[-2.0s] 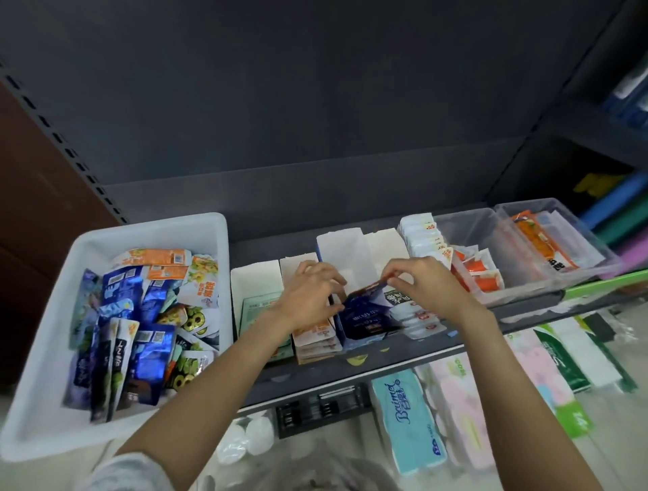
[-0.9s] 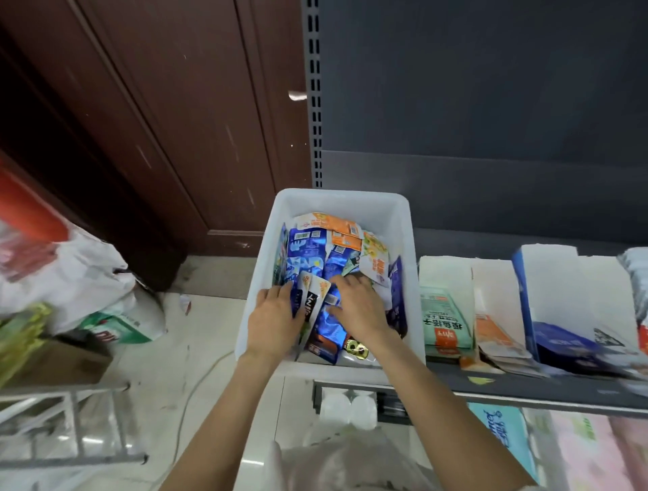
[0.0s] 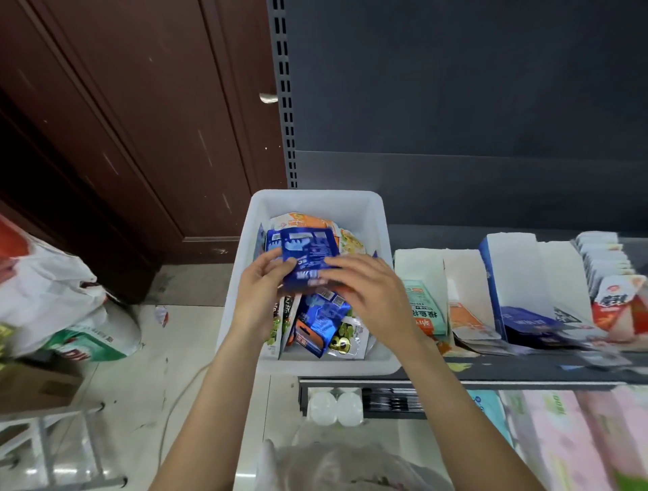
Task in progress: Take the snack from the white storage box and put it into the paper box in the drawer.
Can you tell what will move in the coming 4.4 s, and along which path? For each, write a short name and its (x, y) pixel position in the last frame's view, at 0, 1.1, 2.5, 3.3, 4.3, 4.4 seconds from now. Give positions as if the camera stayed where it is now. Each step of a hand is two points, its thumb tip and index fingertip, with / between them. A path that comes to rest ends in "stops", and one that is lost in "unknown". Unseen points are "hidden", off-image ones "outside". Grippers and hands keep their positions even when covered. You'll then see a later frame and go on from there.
blue snack packet: (307, 254) (524, 315) (523, 312) (523, 312) hidden hidden
blue snack packet: (319, 322) (319, 322) (357, 260) (563, 268) (519, 307) (519, 307)
left hand: (291, 256)/(290, 247) (517, 302)/(514, 295) (328, 263)/(323, 252) (534, 256)/(533, 251) (405, 279)/(404, 272) (335, 272)/(337, 263)
right hand: (330, 282)/(322, 262) (565, 306)/(545, 300) (391, 248)/(402, 226) (615, 260)/(617, 256) (515, 286)/(499, 265) (440, 279)/(424, 262)

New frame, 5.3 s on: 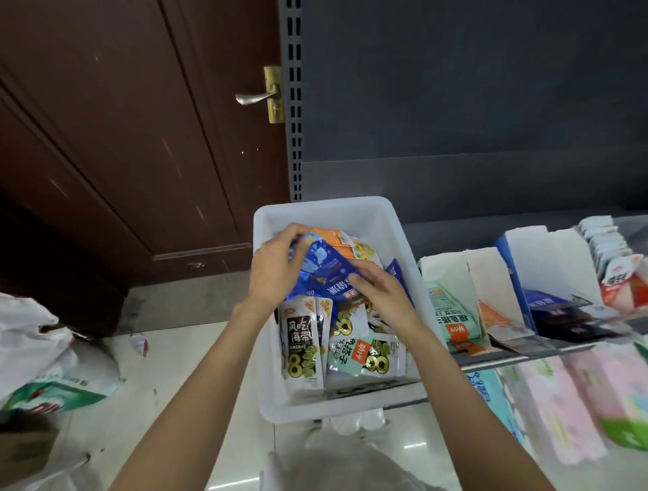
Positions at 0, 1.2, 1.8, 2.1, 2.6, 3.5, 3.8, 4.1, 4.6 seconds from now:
blue snack packet: (324, 269) (578, 286) (545, 296) (545, 296) (545, 296) (545, 296) (545, 296) (545, 296) hidden
blue snack packet: (347, 279) (347, 279) (347, 279) (347, 279) (347, 279) (414, 274) (443, 281) (577, 267) (564, 295)
left hand: (306, 235)/(307, 236) (552, 285)/(554, 283) (532, 291)/(536, 282) (394, 285)/(391, 274) (339, 309)/(323, 280) (396, 284)/(387, 261) (418, 260)/(415, 261) (577, 247)/(573, 243) (544, 289)/(545, 284)
right hand: (348, 278)/(345, 261) (603, 286)/(594, 280) (610, 291)/(596, 272) (486, 299)/(471, 290) (340, 288)/(350, 285) (436, 281)/(423, 279) (476, 282)/(467, 276) (618, 251)/(626, 239) (594, 290)/(575, 286)

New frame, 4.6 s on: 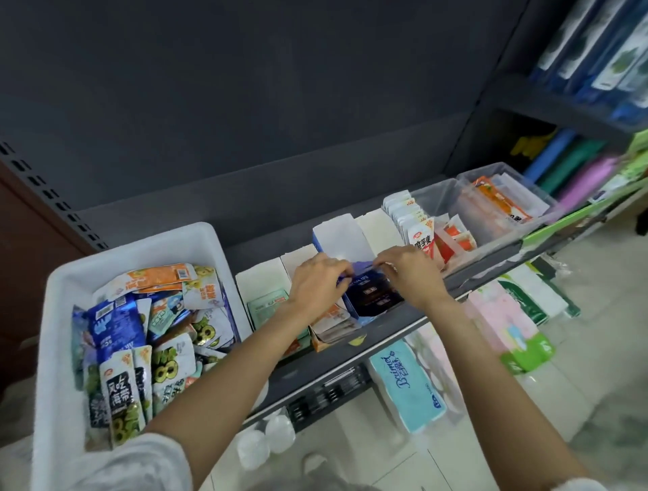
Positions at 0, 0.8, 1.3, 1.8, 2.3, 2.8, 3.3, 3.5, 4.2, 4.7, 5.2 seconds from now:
blue snack packet: (364, 273) (351, 276) stops
orange and white snack packet: (201, 290) (199, 281) (185, 291) (317, 256) (331, 304) (330, 305) (329, 307) (329, 307) (329, 307) hidden hidden
orange and white snack packet: (150, 279) (150, 279) (150, 279) (150, 279) (150, 279) (150, 279) (153, 283) (144, 283) (270, 297) (326, 299) hidden
left hand: (347, 273)/(351, 267) (166, 339)/(156, 320) (176, 307)/(177, 299) (295, 266)/(295, 260) (313, 309)/(318, 300) (154, 304)/(155, 295) (146, 312)/(140, 290) (112, 311)/(106, 298) (253, 306)/(256, 291) (311, 298)/(316, 293) (196, 311)/(193, 303)
right hand: (386, 262)/(375, 262) (193, 301)/(181, 284) (210, 265)/(197, 269) (339, 249)/(333, 250) (352, 306)/(343, 302) (225, 279)/(214, 275) (167, 299)/(163, 278) (183, 301)/(164, 289) (306, 268)/(302, 271) (354, 291)/(349, 287) (290, 289)/(278, 282)

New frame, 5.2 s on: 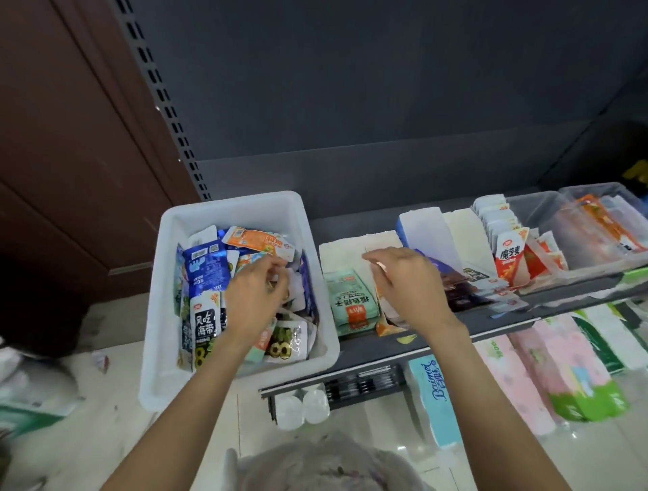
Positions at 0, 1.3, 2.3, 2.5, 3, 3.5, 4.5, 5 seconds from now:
orange and white snack packet: (259, 242) (330, 299) (390, 283) stops
white and black kelp snack packet: (251, 309) (251, 309) (251, 309) (251, 309) (251, 309) (276, 294) (436, 276) (551, 207)
left hand: (286, 268)/(283, 261) (311, 291)/(317, 276) (372, 287)/(386, 275) (331, 270)/(336, 259) (242, 323)/(230, 293) (257, 304)/(249, 271) (384, 268)/(382, 253) (538, 195)/(548, 185)
right hand: (377, 267)/(367, 257) (323, 281)/(331, 272) (418, 304)/(404, 289) (377, 276)/(364, 264) (254, 312)/(268, 288) (299, 264)/(290, 263) (477, 292)/(484, 281) (556, 219)/(578, 175)

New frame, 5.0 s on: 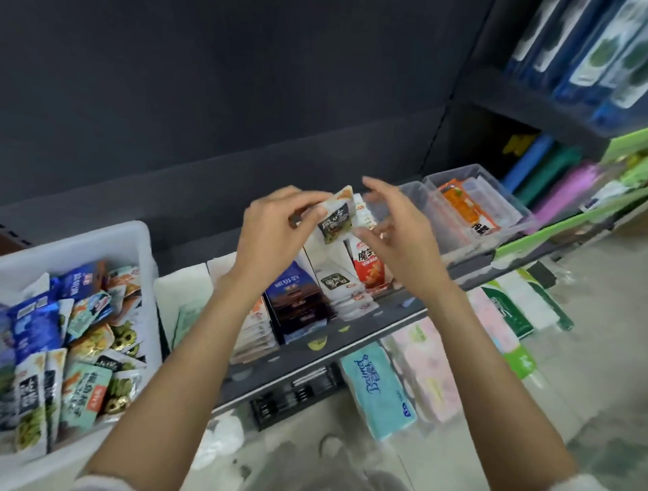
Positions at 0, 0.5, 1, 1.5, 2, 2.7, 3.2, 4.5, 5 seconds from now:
white and black kelp snack packet: (335, 218) (342, 274) (319, 281) (291, 288) hidden hidden hidden hidden hidden
white and black kelp snack packet: (29, 403) (29, 403) (29, 403) (29, 403) (33, 382) (9, 375) (298, 285) hidden (312, 282)
left hand: (323, 206)/(331, 194) (339, 267)/(343, 264) (274, 271)/(279, 265) (22, 406)/(6, 386) (43, 397)/(40, 366) (12, 374)/(1, 358) (244, 284)/(234, 253) (267, 277)/(269, 285) (11, 447)/outside
right hand: (354, 226)/(362, 179) (351, 267)/(341, 263) (320, 263)/(309, 250) (65, 370)/(51, 366) (40, 372)/(61, 350) (36, 354)/(30, 338) (332, 277)/(330, 277) (328, 277)/(316, 278) (104, 380)/(88, 386)

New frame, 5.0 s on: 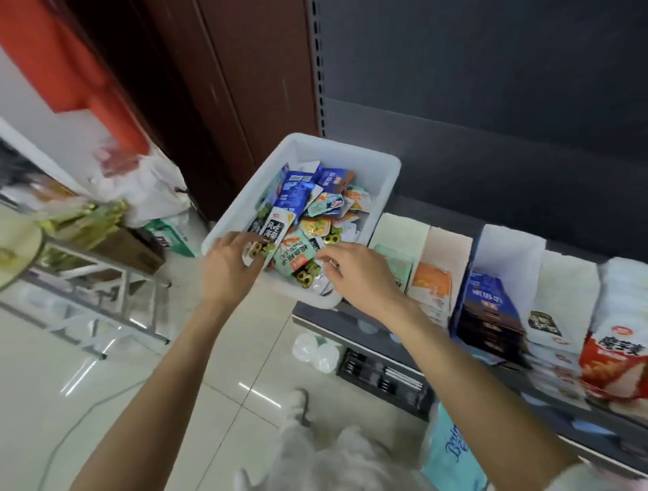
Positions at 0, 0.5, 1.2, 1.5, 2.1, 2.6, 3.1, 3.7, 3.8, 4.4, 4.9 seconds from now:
white and black kelp snack packet: (270, 233) (264, 234) (289, 209) (355, 250) (635, 352) (557, 325) (548, 321) (538, 315) stops
mint green snack packet: (294, 253) (294, 253) (294, 253) (294, 253) (294, 253) (294, 253) (294, 253) (294, 253) (289, 250) (376, 221) (383, 257)
left hand: (259, 253)/(260, 238) (239, 223)/(247, 208) (273, 208)/(278, 195) (327, 232)/(346, 224) (593, 308)/(597, 307) (533, 338)/(542, 319) (467, 266)/(471, 269) (279, 252)/(284, 225) (279, 252)/(287, 233) (361, 218)/(365, 214) (370, 245)/(385, 240)
right hand: (325, 258)/(313, 253) (266, 239)/(287, 207) (299, 198)/(312, 183) (376, 263)/(389, 256) outside (571, 350)/(564, 333) (560, 299)/(546, 280) (291, 247)/(312, 238) (292, 255)/(313, 240) (382, 217)/(387, 218) (400, 262)/(388, 245)

